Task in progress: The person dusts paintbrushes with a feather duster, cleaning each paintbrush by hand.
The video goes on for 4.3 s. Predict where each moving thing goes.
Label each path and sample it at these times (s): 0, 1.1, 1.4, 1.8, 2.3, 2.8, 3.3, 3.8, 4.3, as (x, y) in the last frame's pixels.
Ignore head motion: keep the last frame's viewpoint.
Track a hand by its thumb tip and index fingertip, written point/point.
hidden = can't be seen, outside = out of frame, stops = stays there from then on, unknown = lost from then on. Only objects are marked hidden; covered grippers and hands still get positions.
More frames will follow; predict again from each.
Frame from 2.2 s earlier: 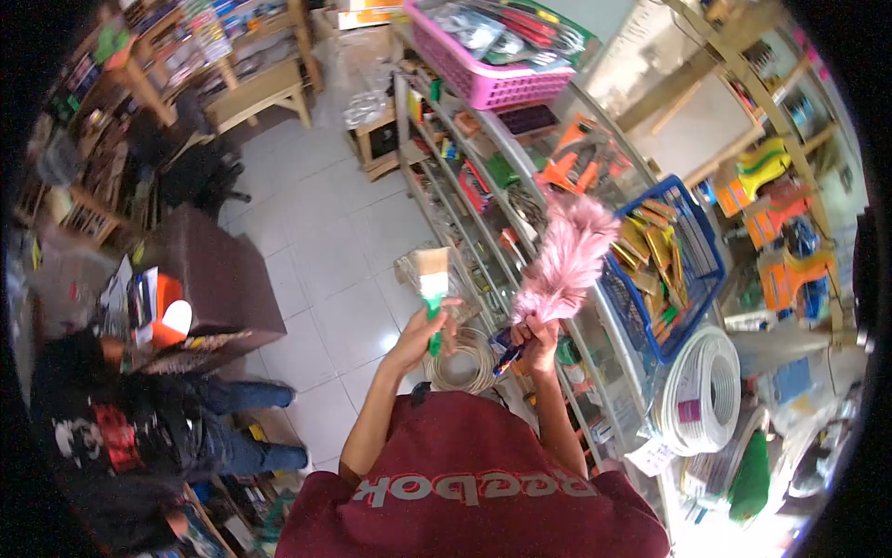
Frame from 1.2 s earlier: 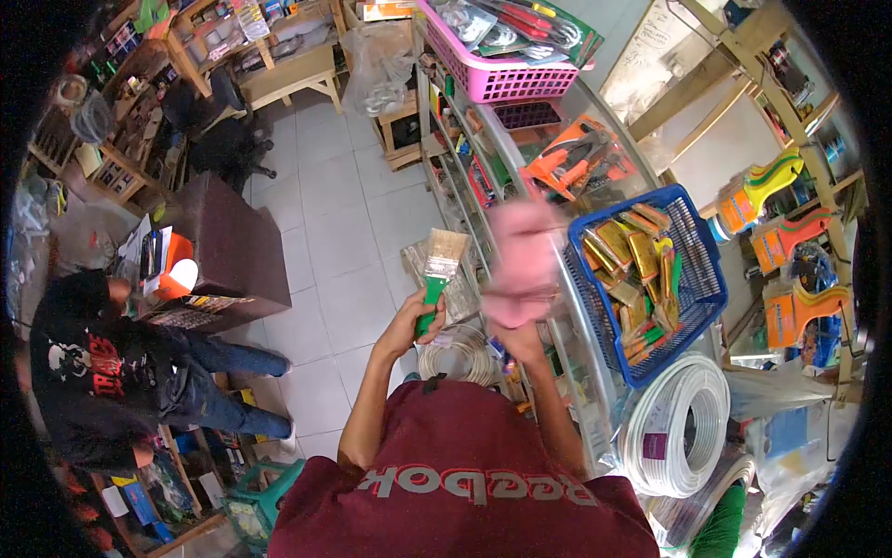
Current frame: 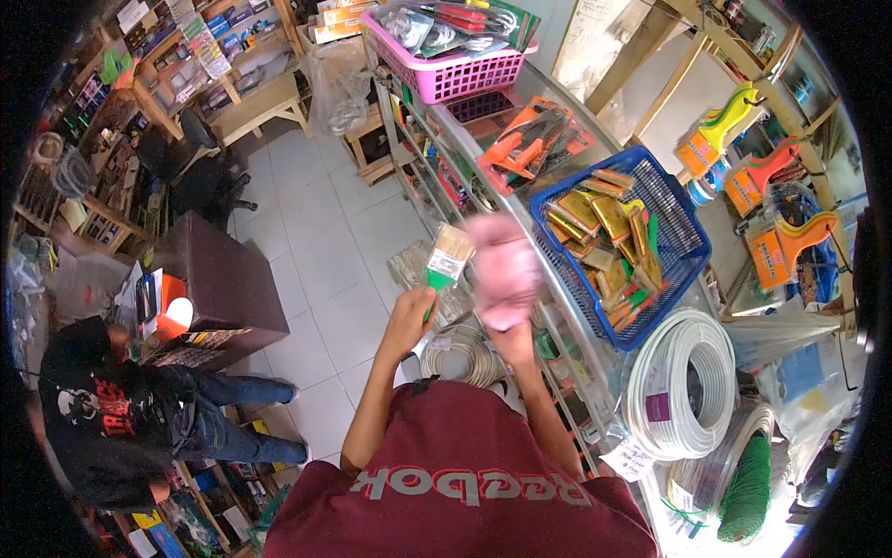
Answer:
pink feather duster: (505, 275) (518, 277) (516, 289) (465, 326) (453, 331) (515, 294) (492, 306) (453, 324) (515, 280)
green-handled paintbrush: (442, 271) (441, 283) (450, 286) (458, 273) (463, 278) (444, 280) (436, 286) (450, 271) (446, 284)
left hand: (429, 289)/(429, 311) (433, 300)/(432, 306) (442, 303)/(437, 308) (443, 307)/(439, 300) (446, 313)/(441, 300) (437, 299)/(429, 301) stops
right hand: (485, 318)/(492, 304) (494, 326)/(495, 318) (493, 339)/(494, 330) (493, 346)/(490, 338) (491, 359)/(490, 347) (503, 339)/(507, 324) (500, 344)/(500, 339) (493, 354)/(489, 341) (497, 335)/(498, 325)

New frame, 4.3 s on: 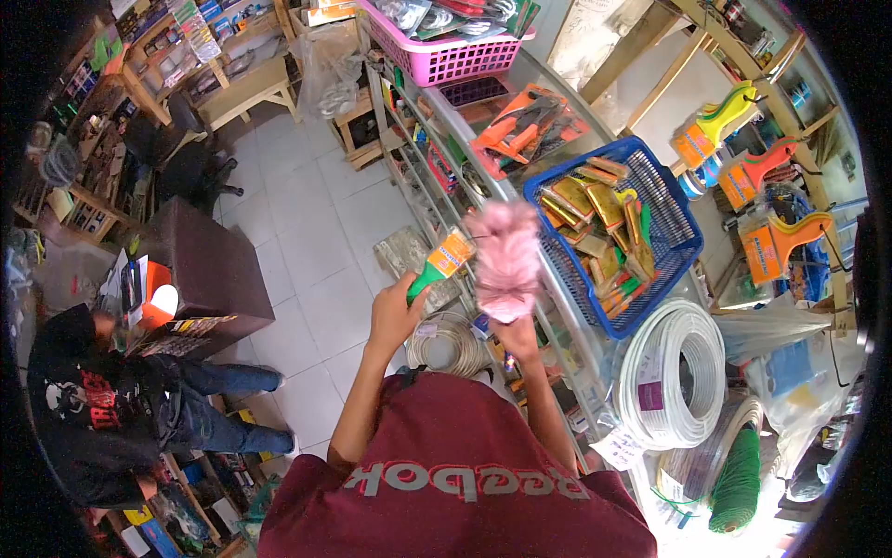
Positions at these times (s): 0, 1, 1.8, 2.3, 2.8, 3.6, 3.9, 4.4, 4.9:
pink feather duster: (506, 265) (449, 293) (518, 262) (455, 289) (472, 266) (451, 298) (479, 318) (486, 334) (503, 329)
green-handled paintbrush: (436, 268) (445, 241) (434, 261) (447, 236) (401, 265) (409, 303) (439, 327) (455, 349) (477, 343)
left hand: (427, 290)/(417, 287) (421, 286)/(414, 281) (427, 289)/(418, 286) (421, 290)/(417, 284) (387, 291)/(386, 286) (411, 316)/(408, 310) (434, 346)/(430, 337) (452, 364)/(448, 355) (471, 360)/(466, 355)
right hand: (487, 320)/(488, 311) (479, 327)/(484, 315) (487, 312)/(492, 298) (480, 331)/(480, 316) (455, 318)/(460, 313) (462, 348)/(474, 335) (483, 367)/(488, 347) (500, 378)/(502, 367) (510, 379)/(512, 365)

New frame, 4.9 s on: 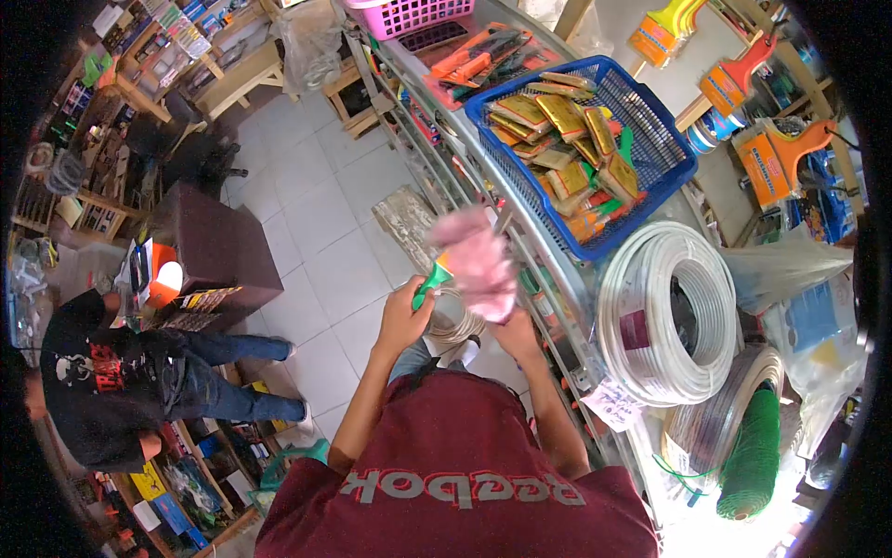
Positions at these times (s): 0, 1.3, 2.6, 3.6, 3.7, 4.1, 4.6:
pink feather duster: (477, 266) (437, 293) (487, 272) (508, 269) (474, 284) (464, 290) (482, 271)
green-handled paintbrush: (438, 276) (428, 249) (432, 283) (441, 270) (421, 295) (454, 248) (428, 275)
left hand: (432, 294)/(427, 290) (406, 288)/(403, 282) (424, 303)/(420, 300) (430, 295)/(427, 294) (431, 293)/(427, 291) (431, 293)/(427, 287) (422, 295)/(418, 290)
right hand: (487, 321)/(490, 306) (464, 317)/(469, 299) (487, 322)/(494, 308) (493, 317)/(500, 301) (492, 322)/(498, 306) (486, 321)/(490, 307) (484, 313)/(493, 303)

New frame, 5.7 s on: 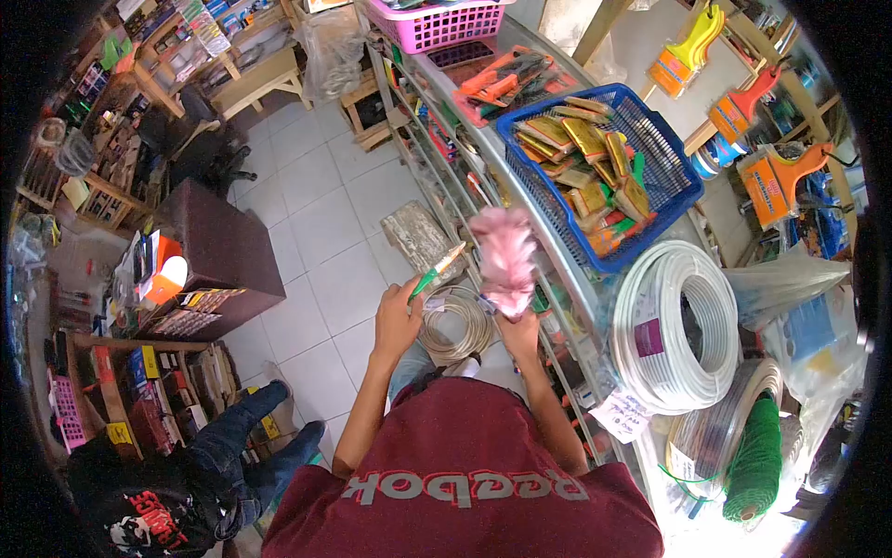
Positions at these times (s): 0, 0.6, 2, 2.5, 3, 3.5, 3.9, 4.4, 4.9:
pink feather duster: (505, 264) (497, 271) (520, 269) (464, 298) (523, 269) (470, 283) (495, 269) (460, 292) (519, 266)
green-handled paintbrush: (433, 272) (429, 276) (433, 278) (459, 259) (431, 275) (417, 288) (432, 274) (436, 275) (441, 277)

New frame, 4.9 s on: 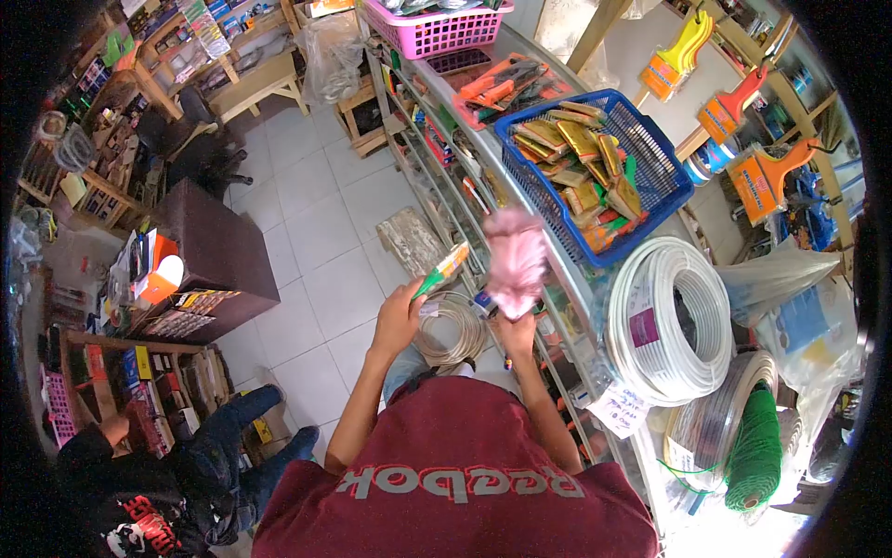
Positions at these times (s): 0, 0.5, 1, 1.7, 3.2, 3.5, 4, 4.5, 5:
pink feather duster: (514, 265) (478, 284) (502, 272) (507, 268) (457, 307) (490, 291) (493, 292) (496, 298) (516, 277)
green-handled paintbrush: (439, 273) (432, 287) (436, 284) (442, 277) (453, 265) (438, 286) (444, 288) (447, 297) (450, 282)
left hand: (422, 297)/(424, 280) (424, 301)/(423, 293) (423, 304)/(422, 297) (426, 297)/(429, 294) (422, 302)/(425, 302) (425, 304)/(430, 306) (428, 300)/(434, 317) (435, 304)/(437, 325) (436, 295)/(440, 318)
right hand: (499, 311)/(505, 302) (495, 317)/(501, 312) (497, 321)/(504, 311) (503, 311)/(501, 304) (488, 333)/(493, 324) (494, 328)/(498, 323) (508, 323)/(508, 317) (506, 325)/(508, 315) (512, 317)/(518, 307)

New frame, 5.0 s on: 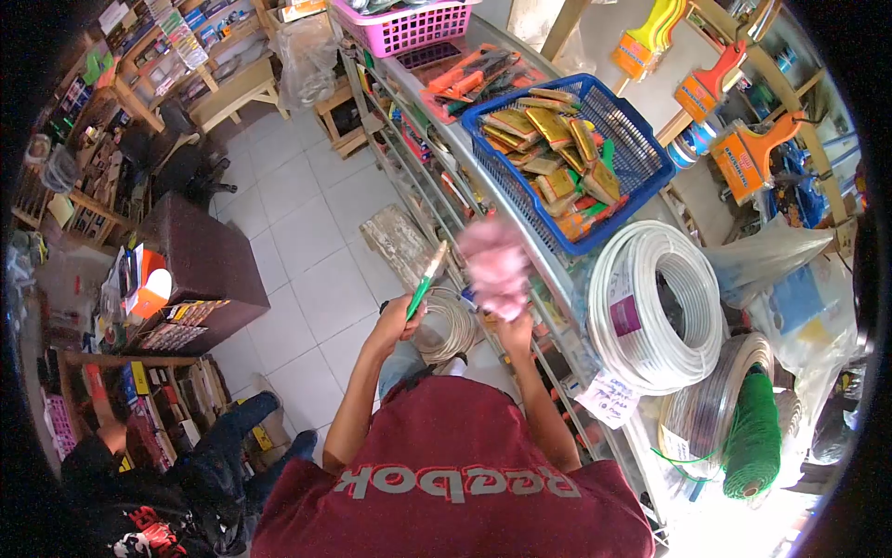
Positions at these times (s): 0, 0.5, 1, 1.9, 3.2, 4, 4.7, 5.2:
pink feather duster: (496, 269) (454, 292) (457, 288) (488, 284) (479, 265) (463, 283) (432, 304) (496, 265)
green-handled paintbrush: (426, 279) (413, 312) (412, 295) (431, 294) (423, 278) (401, 291) (423, 260) (411, 280)
left hand: (413, 293)/(418, 315) (415, 300)/(411, 329) (410, 302)/(407, 329) (421, 301)/(425, 329) (445, 301)/(442, 285) (402, 291)/(406, 285) (388, 289)/(393, 283) (385, 298)/(393, 292)
right hand: (494, 311)/(499, 300) (482, 315)/(482, 307) (465, 326)/(468, 314) (480, 323)/(481, 314) (460, 315)/(461, 313) (479, 315)/(479, 307) (478, 324)/(480, 313) (482, 312)/(488, 307)

